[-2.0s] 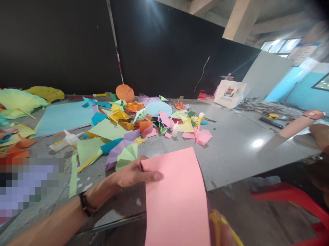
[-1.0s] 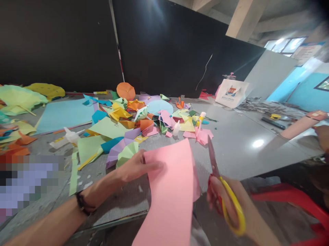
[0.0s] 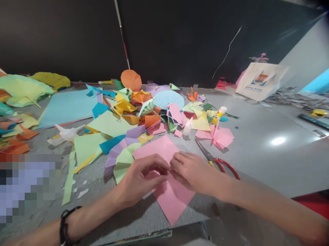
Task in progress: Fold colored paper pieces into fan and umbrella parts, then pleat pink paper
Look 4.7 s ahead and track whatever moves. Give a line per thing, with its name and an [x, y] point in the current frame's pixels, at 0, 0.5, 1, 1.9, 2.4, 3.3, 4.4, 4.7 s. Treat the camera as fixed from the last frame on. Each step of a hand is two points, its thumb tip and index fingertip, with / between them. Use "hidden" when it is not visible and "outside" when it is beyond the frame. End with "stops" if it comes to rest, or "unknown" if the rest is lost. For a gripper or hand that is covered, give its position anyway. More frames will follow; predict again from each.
left hand: [167, 176]/[170, 172] [168, 180]/[167, 176] [165, 176]/[164, 167] [138, 152]/[161, 149] [134, 149]/[163, 150] unknown
right hand: [174, 169]/[173, 170] [209, 164]/[201, 158] [173, 167]/[169, 168] [170, 167]/[165, 165] [171, 164]/[166, 167] [167, 161]/[168, 165] [165, 167]/[168, 170] [167, 168]/[166, 170]

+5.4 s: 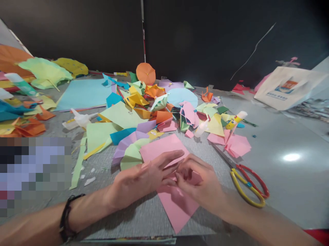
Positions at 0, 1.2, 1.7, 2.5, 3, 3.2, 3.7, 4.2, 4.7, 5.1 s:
left hand: [152, 161]/[189, 155] [148, 142]/[181, 150] [147, 141]/[181, 150] [146, 140]/[182, 150] [146, 140]/[182, 148] [146, 140]/[183, 149] [146, 141]/[187, 156] [148, 141]/[189, 156] [149, 144]/[190, 156] [149, 151]/[186, 157]
right hand: [179, 173]/[181, 179] [181, 182]/[174, 181] [182, 184]/[174, 181] [184, 186]/[174, 184] [186, 175]/[182, 175] [190, 165]/[185, 164] [190, 168]/[185, 167] [191, 171]/[187, 172] [191, 170]/[189, 173] [188, 167]/[186, 171]

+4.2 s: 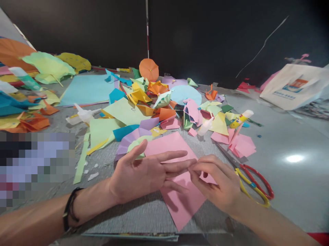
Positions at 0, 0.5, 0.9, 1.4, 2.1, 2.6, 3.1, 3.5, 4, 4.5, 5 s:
left hand: [151, 138]/[193, 155] [153, 141]/[194, 154] [153, 148]/[190, 156] [154, 145]/[191, 152] [157, 157]/[193, 160] [159, 165]/[188, 160] [157, 154]/[191, 155] [156, 156]/[190, 156] [160, 185]/[187, 153] [160, 186]/[184, 153] [160, 185]/[187, 153]
right hand: [194, 170]/[191, 171] [194, 169]/[193, 171] [191, 165]/[190, 169] [192, 166]/[192, 170] [193, 166]/[191, 171] [190, 169]/[196, 171] [192, 169]/[203, 174] [193, 168]/[202, 173] [195, 168]/[189, 170] [195, 170]/[189, 171] [195, 172]/[188, 173]

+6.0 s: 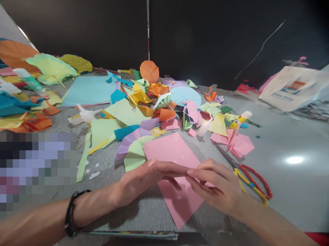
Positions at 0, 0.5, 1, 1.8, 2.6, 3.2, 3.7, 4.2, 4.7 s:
left hand: [156, 158]/[191, 172] [161, 155]/[190, 183] [160, 154]/[186, 184] [166, 199]/[184, 166] [179, 222]/[198, 168] [179, 222]/[197, 168] [180, 223]/[199, 168] [181, 226]/[199, 184] [183, 217]/[194, 206]
right hand: [192, 176]/[189, 174] [188, 185]/[186, 187] [189, 184]/[189, 187] [191, 171]/[190, 174] [192, 171]/[194, 177] [194, 172]/[197, 177] [194, 168]/[196, 173] [197, 166]/[195, 166] [196, 181]/[185, 173]

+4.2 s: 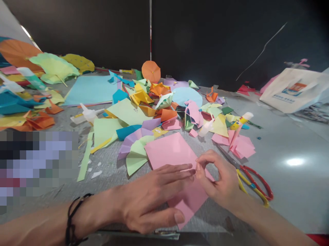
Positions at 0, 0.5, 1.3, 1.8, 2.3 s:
pink paper sheet: [179, 176] [179, 176] [177, 180] [177, 184] [178, 182]
left hand: [184, 226]/[201, 184] [186, 216]/[196, 206] [174, 177]/[181, 175] [174, 180]/[181, 179] [169, 167]/[175, 167]
right hand: [199, 166]/[197, 166] [198, 181]/[188, 172] [186, 167]/[180, 160] [188, 164]/[182, 152] [194, 157]/[189, 149]

